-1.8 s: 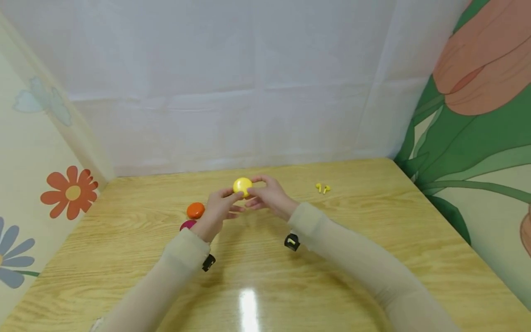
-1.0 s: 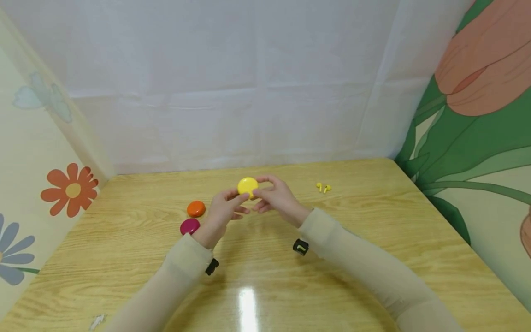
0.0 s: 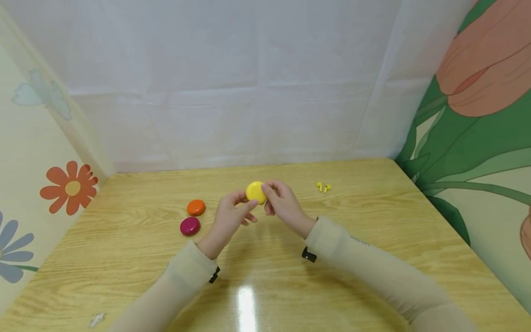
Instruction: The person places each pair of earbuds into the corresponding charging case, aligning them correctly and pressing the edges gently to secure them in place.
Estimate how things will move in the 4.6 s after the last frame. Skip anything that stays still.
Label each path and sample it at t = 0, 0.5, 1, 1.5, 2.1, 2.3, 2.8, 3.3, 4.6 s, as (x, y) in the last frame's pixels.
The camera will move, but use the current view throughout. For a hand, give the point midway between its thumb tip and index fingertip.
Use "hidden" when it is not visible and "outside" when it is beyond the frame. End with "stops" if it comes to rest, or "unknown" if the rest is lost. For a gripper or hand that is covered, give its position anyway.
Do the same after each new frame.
right hand: (265, 189) (267, 189) (269, 186) (273, 188) (293, 190) (301, 190) (313, 190) (329, 190) (332, 190)

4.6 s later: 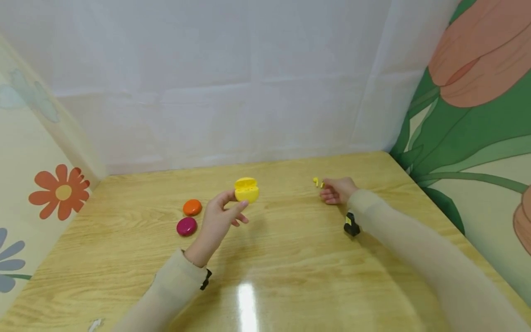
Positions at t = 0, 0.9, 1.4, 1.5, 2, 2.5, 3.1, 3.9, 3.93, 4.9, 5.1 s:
round yellow earbud charging case: (246, 191) (246, 192) (247, 192) (247, 192) (247, 192) (249, 193) (250, 193) (253, 194) (253, 194) (259, 196) (260, 196)
yellow earbud: (321, 184) (325, 181) (327, 180) (328, 180) (331, 179) (330, 180) (321, 180) (301, 181) (301, 182) (279, 181) (274, 182)
left hand: (249, 198) (249, 199) (249, 199) (249, 199) (250, 200) (252, 201) (253, 202) (255, 202) (255, 202) (262, 205) (263, 204)
right hand: (328, 185) (326, 186) (331, 187) (331, 187) (333, 185) (332, 186) (324, 188) (304, 190) (303, 190) (280, 192) (276, 192)

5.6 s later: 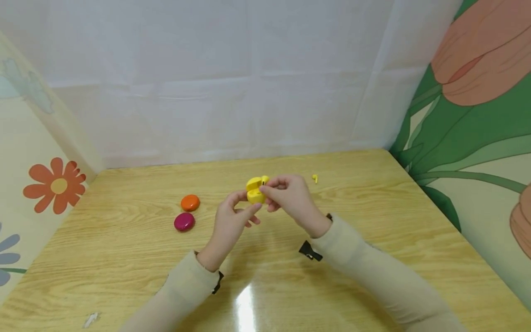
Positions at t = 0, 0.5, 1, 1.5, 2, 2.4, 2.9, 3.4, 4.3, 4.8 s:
yellow earbud: (265, 180) (260, 187) stops
right hand: (264, 191) (265, 191) (282, 189) (301, 192) (311, 193) (317, 192) (320, 188) (322, 182) stops

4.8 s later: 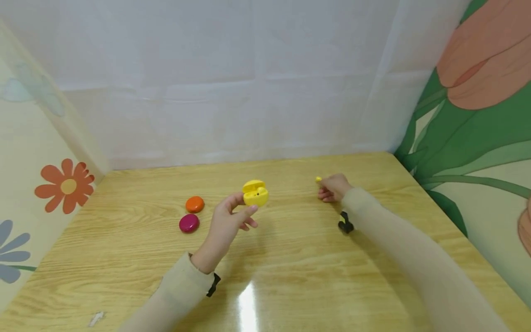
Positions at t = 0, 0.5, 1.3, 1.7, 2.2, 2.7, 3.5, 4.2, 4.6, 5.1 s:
round yellow earbud charging case: (256, 195) (254, 195) (254, 196) (256, 197) (257, 199) (259, 200) (265, 201) stops
yellow earbud: (319, 179) (316, 179) (313, 181) (309, 182) (301, 186) (288, 189) (265, 195) stops
left hand: (259, 204) (258, 204) (258, 206) (259, 208) (261, 209) (262, 210) (269, 209) stops
right hand: (325, 186) (322, 186) (318, 187) (314, 190) (306, 196) (294, 199) (270, 201) stops

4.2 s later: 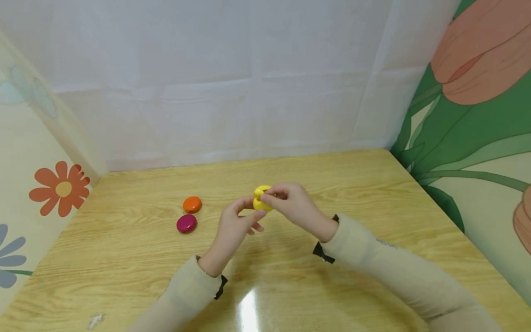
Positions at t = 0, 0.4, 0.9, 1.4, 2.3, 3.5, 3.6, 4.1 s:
round yellow earbud charging case: (262, 199) (262, 199) (263, 199) (260, 199) (261, 197) (232, 189) (230, 188) (220, 185)
left hand: (267, 207) (267, 206) (267, 205) (265, 205) (262, 204) (232, 194) (229, 192) (219, 187)
right hand: (264, 201) (265, 201) (265, 197) (263, 197) (268, 183) (240, 190) (238, 188) (227, 184)

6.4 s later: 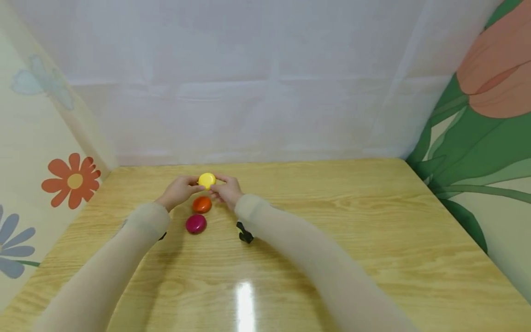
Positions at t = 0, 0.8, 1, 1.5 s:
left hand: (209, 188) (204, 195) stops

